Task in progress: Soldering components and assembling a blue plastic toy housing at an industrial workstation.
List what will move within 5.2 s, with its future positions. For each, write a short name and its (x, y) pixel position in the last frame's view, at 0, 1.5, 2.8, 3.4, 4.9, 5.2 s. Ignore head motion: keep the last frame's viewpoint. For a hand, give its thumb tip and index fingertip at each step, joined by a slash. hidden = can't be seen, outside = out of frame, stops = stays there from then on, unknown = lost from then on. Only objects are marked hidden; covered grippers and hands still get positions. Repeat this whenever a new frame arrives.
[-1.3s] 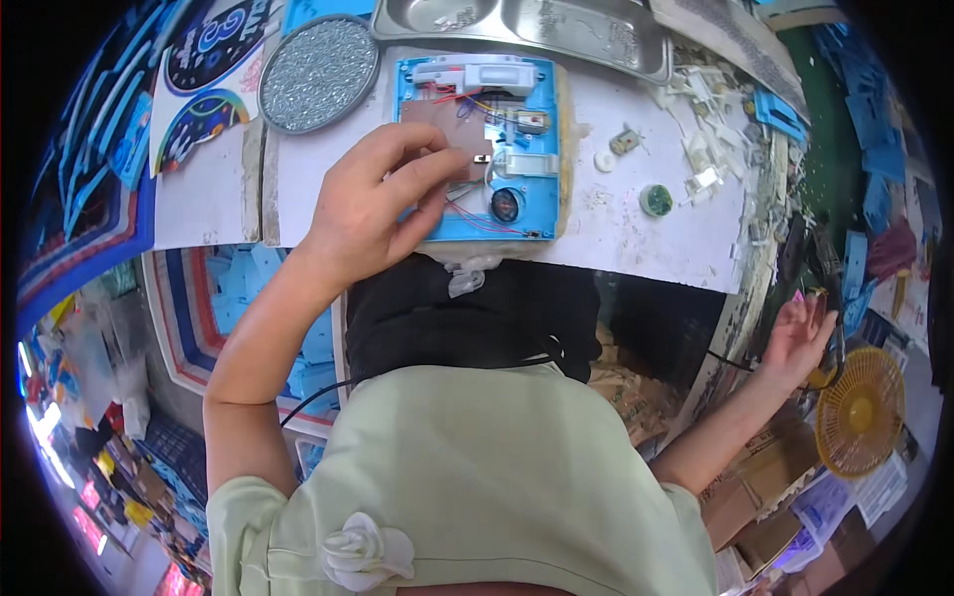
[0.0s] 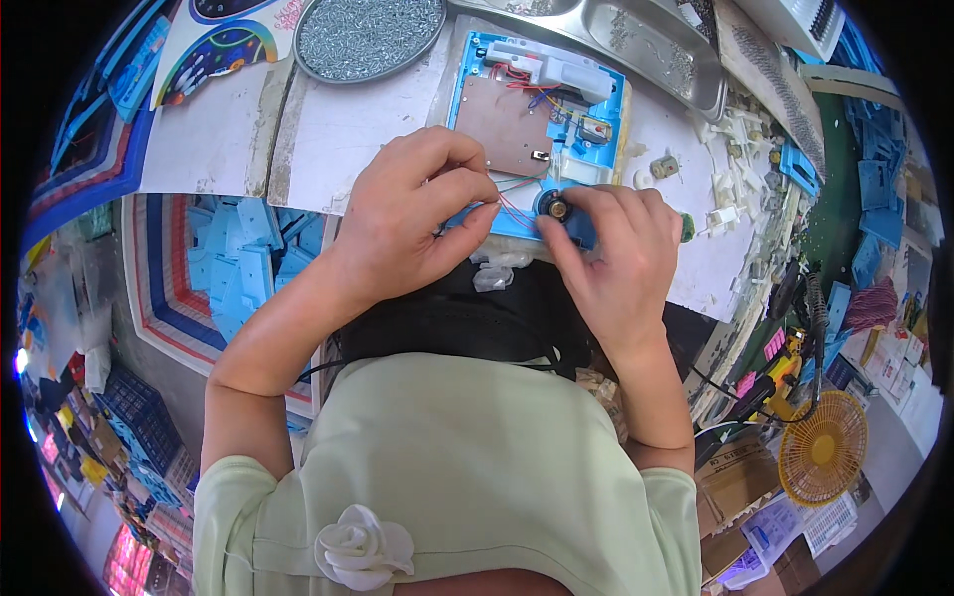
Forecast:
left hand: (475, 208)/(485, 192) (525, 144)/(568, 127) (407, 311)/(414, 284) (343, 333)/(352, 341) (395, 323)/(408, 257) (386, 302)/(408, 260)
right hand: (559, 221)/(572, 199) (605, 131)/(625, 140) (558, 353)/(563, 341) (365, 323)/(372, 308) (442, 341)/(458, 328) (442, 364)/(452, 345)

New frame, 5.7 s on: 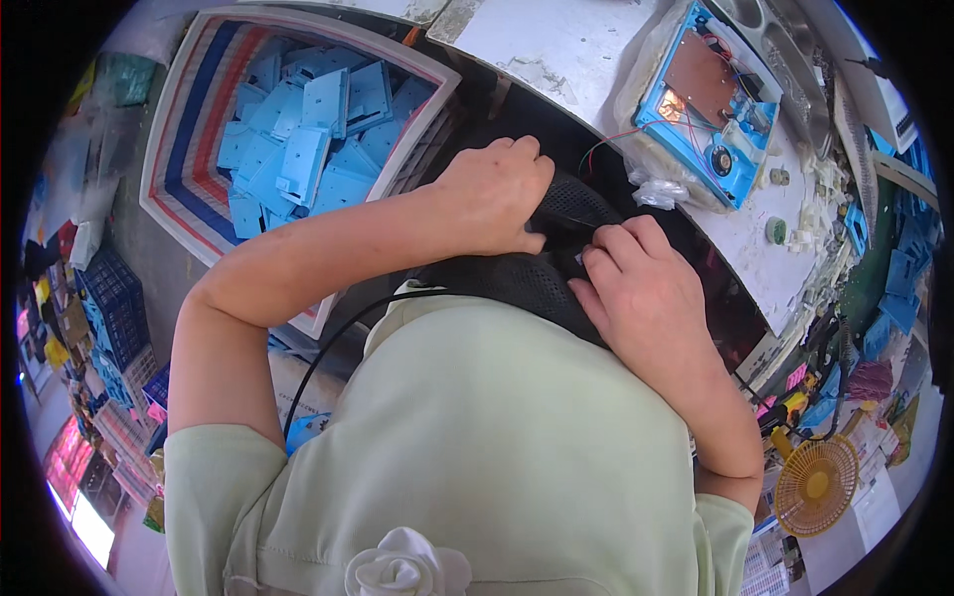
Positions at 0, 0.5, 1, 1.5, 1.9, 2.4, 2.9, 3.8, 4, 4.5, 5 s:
left hand: (527, 236)/(534, 176) (527, 230)/(538, 169) (530, 219)/(544, 158) (538, 214)/(535, 162) (541, 213)/(538, 169) (542, 214)/(537, 171) (534, 186)/(525, 169) (524, 187)/(532, 166) (523, 188)/(533, 168) (453, 178)/(448, 154) (469, 235)/(449, 218)
right hand: (579, 286)/(596, 270) (586, 277)/(598, 266) (598, 277)/(603, 271) (598, 271)/(604, 267) (600, 270)/(607, 267) (597, 271)/(605, 264) (607, 276)/(605, 263) (597, 270)/(608, 265) (600, 272)/(606, 264) (553, 248)/(568, 236) (468, 199)/(486, 191)

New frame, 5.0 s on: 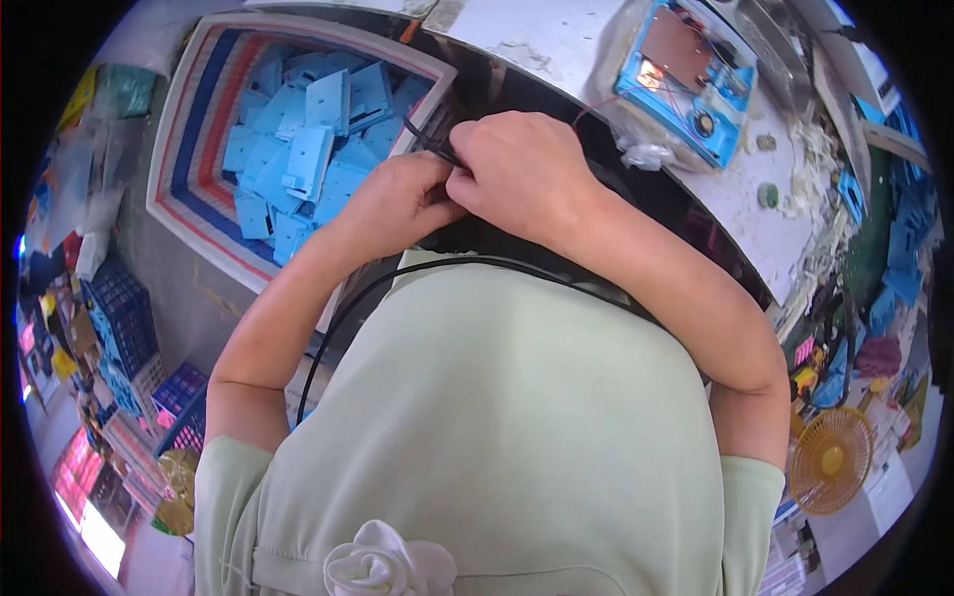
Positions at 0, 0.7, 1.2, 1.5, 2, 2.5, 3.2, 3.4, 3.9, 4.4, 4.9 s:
blue plastic back cover: hidden hidden hidden hidden hidden hidden hidden hidden hidden (904, 209) (784, 1)
left hand: (470, 209)/(451, 195) (410, 228)/(384, 218) (325, 345)/(315, 344) (349, 374)/(345, 374) (321, 108)/(311, 103) (670, 74)/(679, 69) (701, 80)/(728, 75) (698, 88)/(723, 79) (675, 93)/(697, 78) (677, 98)/(704, 78) (820, 58)/(809, 58)
right hand: (468, 174)/(485, 167) (642, 243)/(638, 258) (341, 231)/(349, 224) (365, 262)/(365, 244) (705, 219)/(695, 197) (739, 115)/(749, 107) (728, 91)/(740, 93) (728, 96)/(749, 91) (886, 155)/(883, 155) (908, 219)/(908, 233) (856, 145)/(892, 146)

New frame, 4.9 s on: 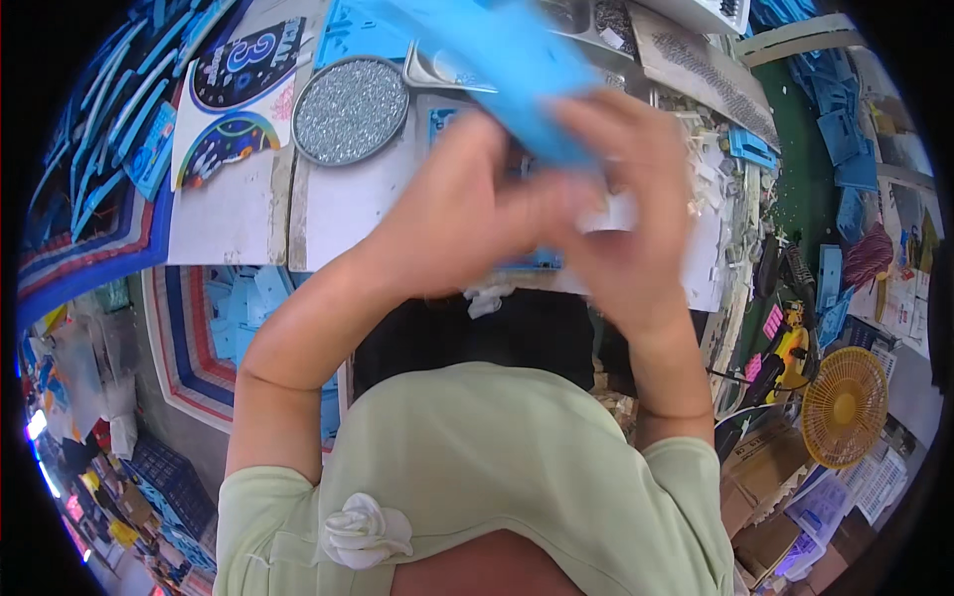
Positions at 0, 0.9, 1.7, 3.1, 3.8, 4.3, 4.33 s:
blue plastic back cover: (499, 67) (504, 187) (500, 191) stops
left hand: (544, 138)/(563, 113) (467, 249)/(440, 163) (402, 225)/(405, 183) (448, 133)/(429, 130) (350, 118)/(338, 117) (539, 188)/(534, 180) (538, 191)/(532, 182)
right hand: (681, 156)/(731, 117) (561, 249)/(574, 192) (552, 251)/(542, 197) (581, 111)/(579, 101) (555, 120)/(565, 120) (573, 120)/(574, 109) (579, 123)/(578, 111)

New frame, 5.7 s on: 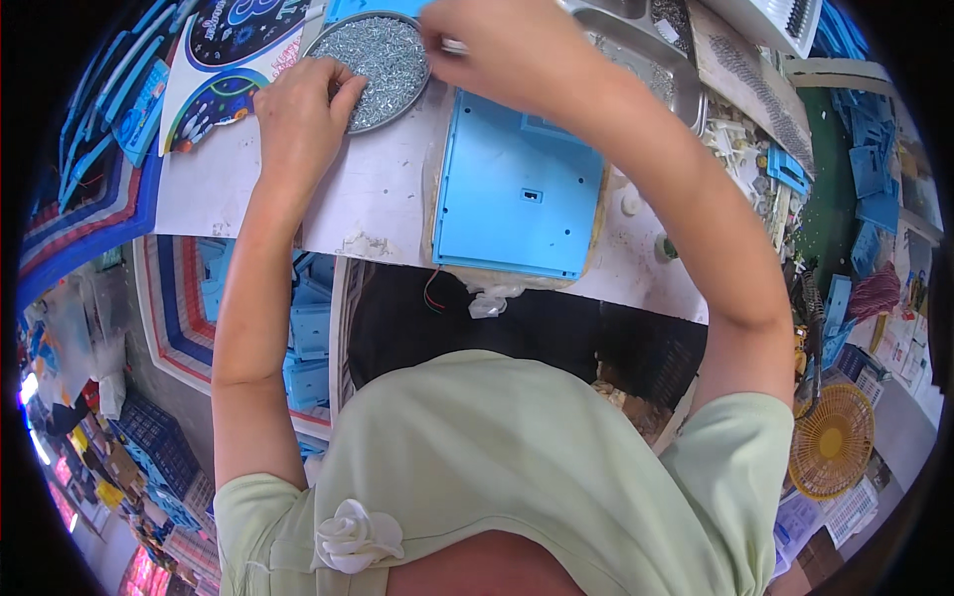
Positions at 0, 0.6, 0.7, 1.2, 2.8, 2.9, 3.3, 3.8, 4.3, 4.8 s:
gray electric screwdriver: hidden hidden hidden hidden (783, 333) (748, 352) (787, 272) (792, 127) (814, 249) (753, 52)
left hand: (361, 80)/(347, 81) (446, 161)/(436, 155) (456, 185)/(447, 176) (520, 250)/(517, 235) (531, 242)/(536, 226) (532, 243)/(537, 227) (530, 248)/(534, 232) (528, 255)/(528, 242) (519, 212)/(521, 194) (381, 86)/(369, 76)
right hand: (444, 54)/(451, 41) (583, 243)/(585, 233) (596, 252)/(595, 237) unknown

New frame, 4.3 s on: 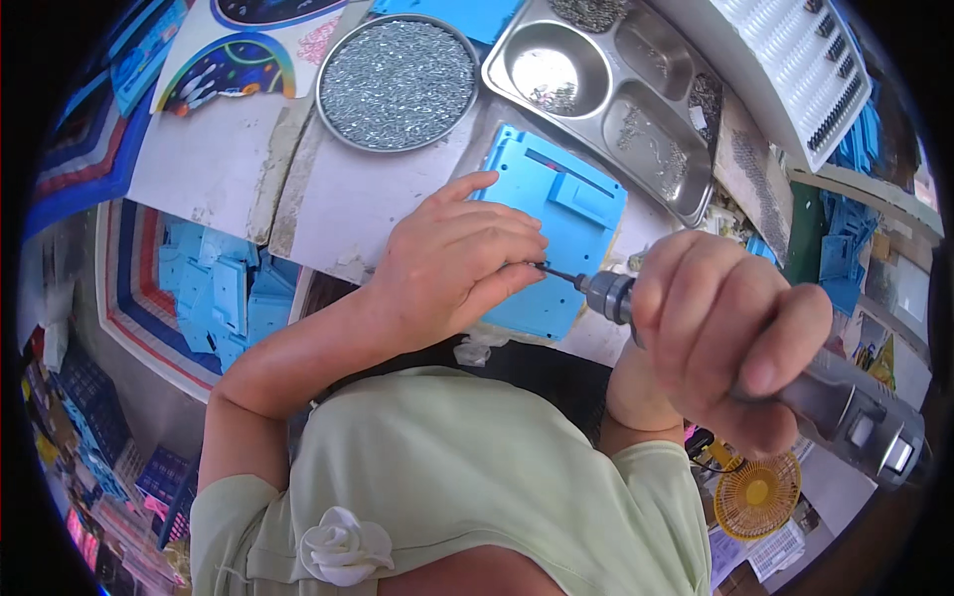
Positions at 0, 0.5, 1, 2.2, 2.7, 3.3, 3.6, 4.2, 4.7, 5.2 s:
gray electric screwdriver: (775, 365) (756, 160) (703, 85) (658, 267) (631, 333) (570, 416) (577, 446) (660, 495) (767, 329) (777, 424)
left hand: (525, 275)/(533, 262) (408, 104)/(398, 90) (405, 95)/(383, 101) (436, 144)/(421, 127) (403, 92)/(392, 90) (443, 263)/(447, 253) (434, 277)/(450, 254) (485, 239)/(518, 224) (528, 272)/(554, 254) (561, 205)/(589, 175)
right hand: (767, 483)/(762, 389) (733, 130)/(694, 91) (585, 53)/(574, 60) (670, 295)/(577, 193) (445, 337)/(485, 277) (547, 460)/(519, 336) (508, 499)/(526, 375) (571, 514)/(600, 427) (729, 291)/(716, 263) (771, 425)/(757, 373)

